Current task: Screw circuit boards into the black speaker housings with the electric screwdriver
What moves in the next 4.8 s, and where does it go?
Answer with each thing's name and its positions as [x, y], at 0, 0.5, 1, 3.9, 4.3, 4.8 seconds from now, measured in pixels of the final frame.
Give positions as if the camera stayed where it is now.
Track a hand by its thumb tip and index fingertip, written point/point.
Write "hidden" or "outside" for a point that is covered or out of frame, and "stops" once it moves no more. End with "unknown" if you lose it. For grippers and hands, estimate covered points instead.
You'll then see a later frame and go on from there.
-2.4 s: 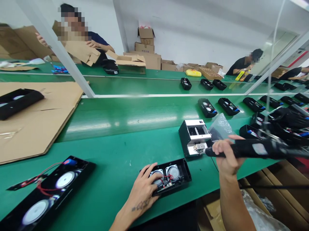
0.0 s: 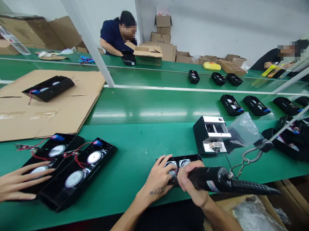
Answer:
black electric screwdriver: hidden [196, 185] hidden hidden hidden [284, 183]

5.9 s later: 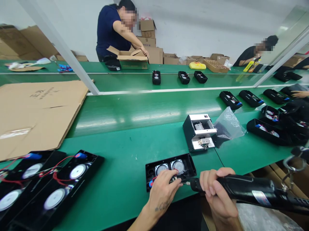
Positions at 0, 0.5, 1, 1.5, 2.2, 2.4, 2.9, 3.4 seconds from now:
black electric screwdriver: [240, 189] [238, 187] [227, 181] [233, 172] [240, 162] [218, 141] stops
black speaker housing with circuit board: [170, 171] [171, 171] [171, 171] [170, 172] [172, 173] [170, 172] [166, 179] [150, 168]
left hand: [179, 181]/[181, 180] [178, 181]/[180, 172] [176, 179]/[179, 172] [177, 179]/[180, 173] [150, 172]/[149, 161] [150, 172]/[148, 160] [138, 184]/[146, 172] [148, 179]/[144, 154]
right hand: [216, 182]/[220, 176] [214, 179]/[218, 175] [205, 175]/[208, 170] unknown

